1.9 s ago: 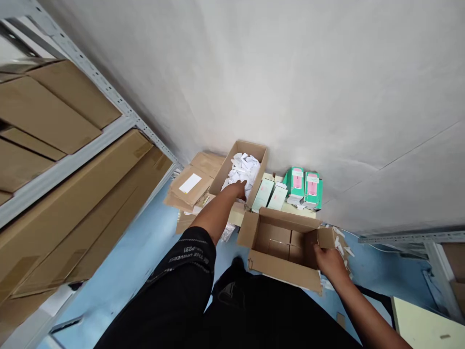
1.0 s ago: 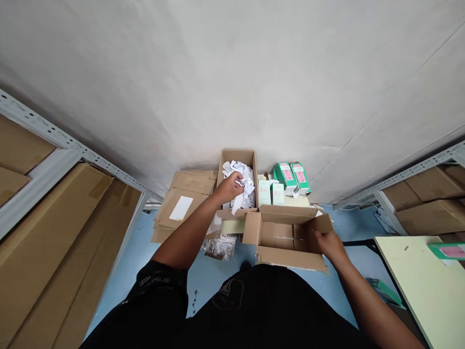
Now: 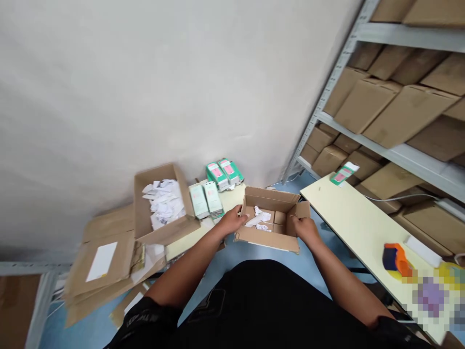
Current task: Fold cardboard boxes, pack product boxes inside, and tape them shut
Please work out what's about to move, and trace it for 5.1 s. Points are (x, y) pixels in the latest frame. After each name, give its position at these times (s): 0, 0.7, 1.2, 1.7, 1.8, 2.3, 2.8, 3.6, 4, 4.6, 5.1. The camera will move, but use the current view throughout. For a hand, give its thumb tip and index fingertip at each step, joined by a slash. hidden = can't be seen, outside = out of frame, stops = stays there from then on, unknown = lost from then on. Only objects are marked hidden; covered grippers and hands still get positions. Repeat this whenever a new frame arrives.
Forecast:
small cardboard shipping box: (270, 219) (362, 208) (366, 195) (366, 194) (366, 194) (366, 194) (366, 194) (366, 194) (362, 198) (364, 196) (359, 192)
handful of white paper scraps: (259, 219) (359, 201) (361, 185) (370, 183) (370, 183) (370, 183) (370, 183) (370, 183) hidden hidden hidden
green and white product box: (344, 174) (344, 174) (344, 174) (341, 168) (342, 169) (336, 172) (349, 183) (341, 208) (344, 210) (348, 208) (338, 199)
left hand: (247, 216)/(247, 207) (333, 196)/(330, 191) (342, 186)/(341, 184) (352, 165)/(349, 162) (358, 161)/(356, 155) (349, 161)/(344, 156) (356, 159)/(352, 161) (347, 191)/(346, 190) (338, 190)/(334, 186) (342, 186)/(337, 188) (326, 182)/(318, 186)
right hand: (293, 215)/(293, 220) (379, 221)/(374, 233) (382, 209)/(375, 217) (388, 223)/(383, 227) (392, 228)/(386, 232) (398, 225)/(391, 228) (400, 193)/(387, 197) (367, 205)/(371, 207) (380, 219)/(380, 223) (382, 212)/(375, 217) (370, 198)/(365, 204)

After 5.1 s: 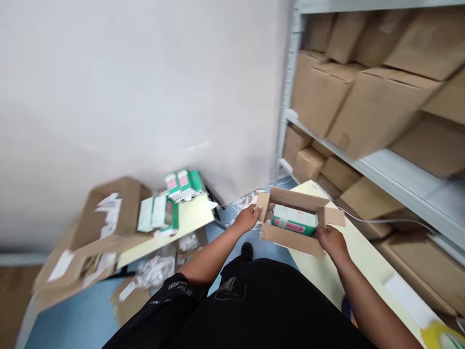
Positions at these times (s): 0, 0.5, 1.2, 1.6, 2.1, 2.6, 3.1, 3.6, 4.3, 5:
small cardboard shipping box: (294, 222) (229, 223) (182, 237) (174, 235) (171, 231) (168, 229) (172, 229) (191, 233) (288, 242) (318, 234)
green and white product box: (294, 220) (234, 222) (191, 234) (184, 233) (181, 232) (179, 230) (181, 232) (199, 232) (288, 242) (315, 236)
handful of white paper scraps: hidden hidden hidden hidden (107, 224) (126, 225) (181, 225) (200, 222) (291, 231) (321, 232)
left hand: (260, 206)/(258, 207) (191, 228)/(196, 227) (118, 241)/(122, 222) unknown
right hand: (319, 226)/(316, 232) (259, 217)/(261, 223) (206, 230)/(212, 236) (199, 230)/(203, 237) (195, 224)/(201, 231) (192, 222)/(199, 228) (198, 225)/(202, 232) (219, 233)/(221, 239) (315, 261)/(309, 266) (333, 257)/(330, 261)

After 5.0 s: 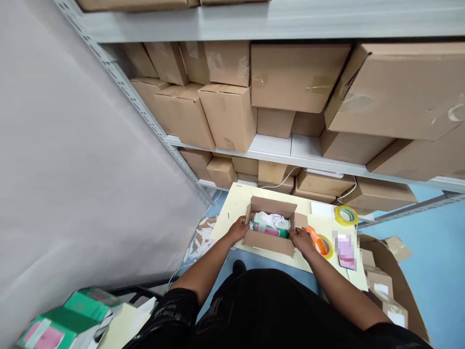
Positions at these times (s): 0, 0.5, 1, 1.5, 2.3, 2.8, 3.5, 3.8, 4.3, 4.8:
small cardboard shipping box: (270, 225) (263, 217) (267, 219) (268, 211) (264, 214) (275, 219) (269, 221) (260, 222) (255, 222) (255, 222)
orange and blue tape dispenser: (319, 242) (319, 242) (319, 242) (319, 242) (319, 242) (317, 242) (318, 229) (283, 214) (272, 216) (270, 216)
left hand: (250, 226)/(246, 217) (243, 219)/(244, 208) (249, 230)/(253, 226) (249, 233)/(253, 225) (251, 221)/(258, 213) (251, 222)/(257, 215) (254, 223)/(257, 217) (255, 222)/(259, 220) (257, 205)/(261, 208) (254, 208)/(256, 209)
right hand: (289, 230)/(290, 233) (299, 226)/(301, 220) (289, 235)/(282, 232) (294, 238)/(285, 231) (286, 235)/(287, 227) (309, 247)/(311, 247) (315, 234)/(315, 236) (284, 209)/(288, 218) (270, 214)/(278, 219) (267, 214)/(277, 219)

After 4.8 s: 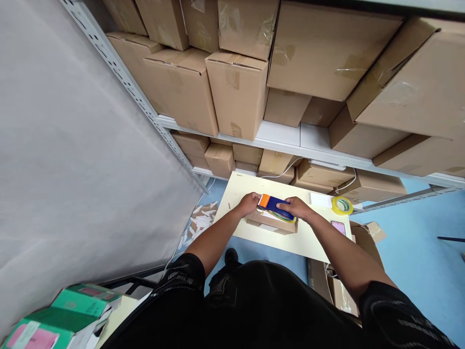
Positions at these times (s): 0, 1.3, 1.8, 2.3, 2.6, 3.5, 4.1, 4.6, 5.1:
small cardboard shipping box: (272, 217) (272, 217) (272, 217) (286, 215) (288, 217) (292, 215) (290, 213) stops
orange and blue tape dispenser: (277, 207) (282, 214) (282, 214) (285, 212) (308, 218) (337, 230) (345, 229) (323, 223) hidden
left hand: (259, 199)/(261, 200) (248, 203)/(249, 204) (253, 206)/(252, 197) (269, 224)/(268, 202) stops
right hand: (275, 206)/(283, 211) (279, 211)/(287, 216) (276, 210)/(284, 215) (277, 209)/(286, 213) (299, 213)/(310, 219) (330, 223)/(337, 231) (342, 229)/(350, 232) (314, 219)/(323, 222) unknown

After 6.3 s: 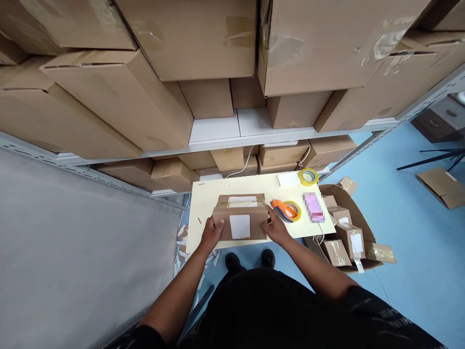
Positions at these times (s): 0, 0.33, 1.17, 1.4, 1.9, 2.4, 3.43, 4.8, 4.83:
small cardboard shipping box: (240, 216) (240, 211) (240, 209) (240, 209) (240, 209) (240, 209) (236, 212) (251, 202) (251, 202)
orange and blue tape dispenser: (286, 209) (286, 209) (288, 217) (291, 225) (290, 226) (278, 252) (272, 256) hidden hidden
left hand: (223, 218)/(220, 213) (226, 205)/(222, 210) (263, 212)/(264, 205) (285, 212)/(284, 214) (280, 207)/(280, 208) (266, 211)/(267, 209) (211, 229)/(228, 217) (268, 224)/(259, 201) (270, 224)/(259, 201)
right hand: (262, 223)/(263, 206) (256, 201)/(257, 201) (289, 229)/(291, 224) (292, 240)/(292, 233) (289, 222)/(289, 232) (280, 237)/(273, 247) (274, 240)/(270, 247) unknown

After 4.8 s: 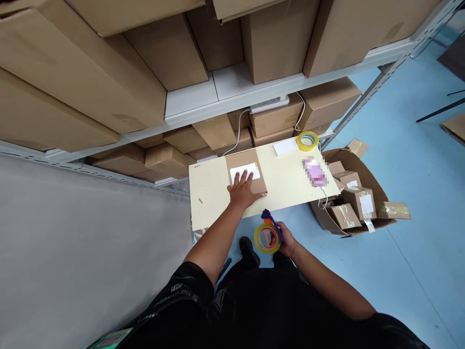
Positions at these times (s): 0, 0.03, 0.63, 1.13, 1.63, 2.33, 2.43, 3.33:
orange and blue tape dispenser: hidden hidden (277, 202) (287, 210) (274, 212) (257, 215) (256, 215) (272, 189)
left hand: (264, 193)/(252, 173) (265, 193)/(252, 173) (251, 201)/(253, 184) (254, 195)/(253, 176) unknown

